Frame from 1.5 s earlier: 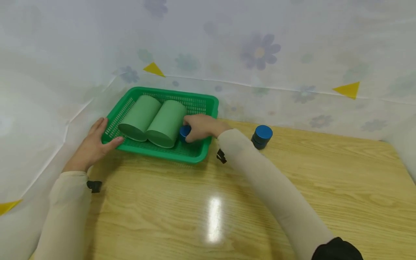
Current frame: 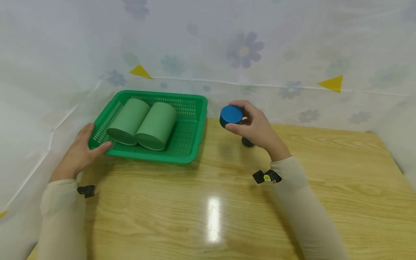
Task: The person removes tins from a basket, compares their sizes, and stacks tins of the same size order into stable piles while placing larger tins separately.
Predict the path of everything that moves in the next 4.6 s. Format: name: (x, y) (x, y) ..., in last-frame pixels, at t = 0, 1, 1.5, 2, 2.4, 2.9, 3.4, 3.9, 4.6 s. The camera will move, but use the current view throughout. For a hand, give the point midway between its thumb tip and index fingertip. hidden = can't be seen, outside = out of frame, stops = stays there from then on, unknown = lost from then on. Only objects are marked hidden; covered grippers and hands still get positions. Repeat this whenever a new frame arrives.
small blue tin: (231, 116) (258, 120) (256, 123) stops
right hand: (229, 115) (258, 117) (256, 120) (256, 120) (255, 131) (255, 135) (255, 135) (255, 131) (255, 125)

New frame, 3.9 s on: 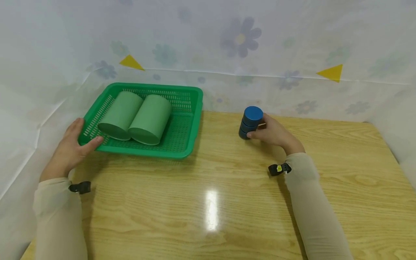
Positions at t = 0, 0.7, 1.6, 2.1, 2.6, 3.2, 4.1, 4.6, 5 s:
right hand: (252, 124) (253, 118) (252, 119) (253, 118) (256, 116) (254, 120) (256, 118) (257, 88) (216, 70)

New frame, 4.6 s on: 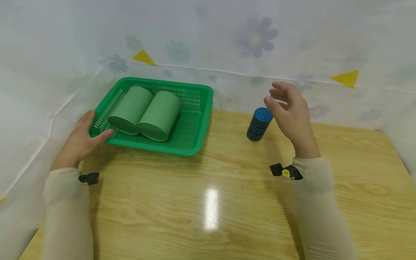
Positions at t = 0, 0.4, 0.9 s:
right hand: (270, 90) (230, 70) (184, 61)

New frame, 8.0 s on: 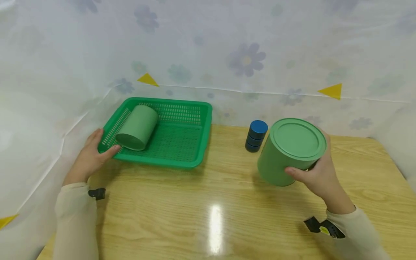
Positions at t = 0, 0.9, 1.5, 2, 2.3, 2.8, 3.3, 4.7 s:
large green tin: (291, 152) (327, 144) (325, 142) (324, 142) stops
right hand: (296, 146) (337, 136) (337, 136) (336, 136) (334, 136) (333, 137) (334, 137) (366, 118)

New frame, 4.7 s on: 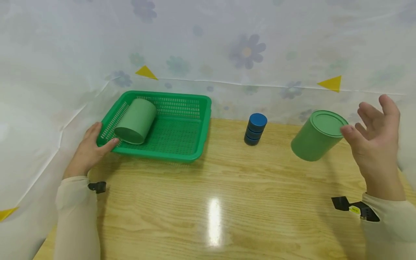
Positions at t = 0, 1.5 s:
right hand: (364, 111) (258, 86)

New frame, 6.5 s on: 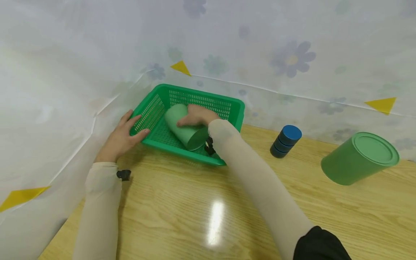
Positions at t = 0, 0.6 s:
large green tin: (186, 127) (194, 123)

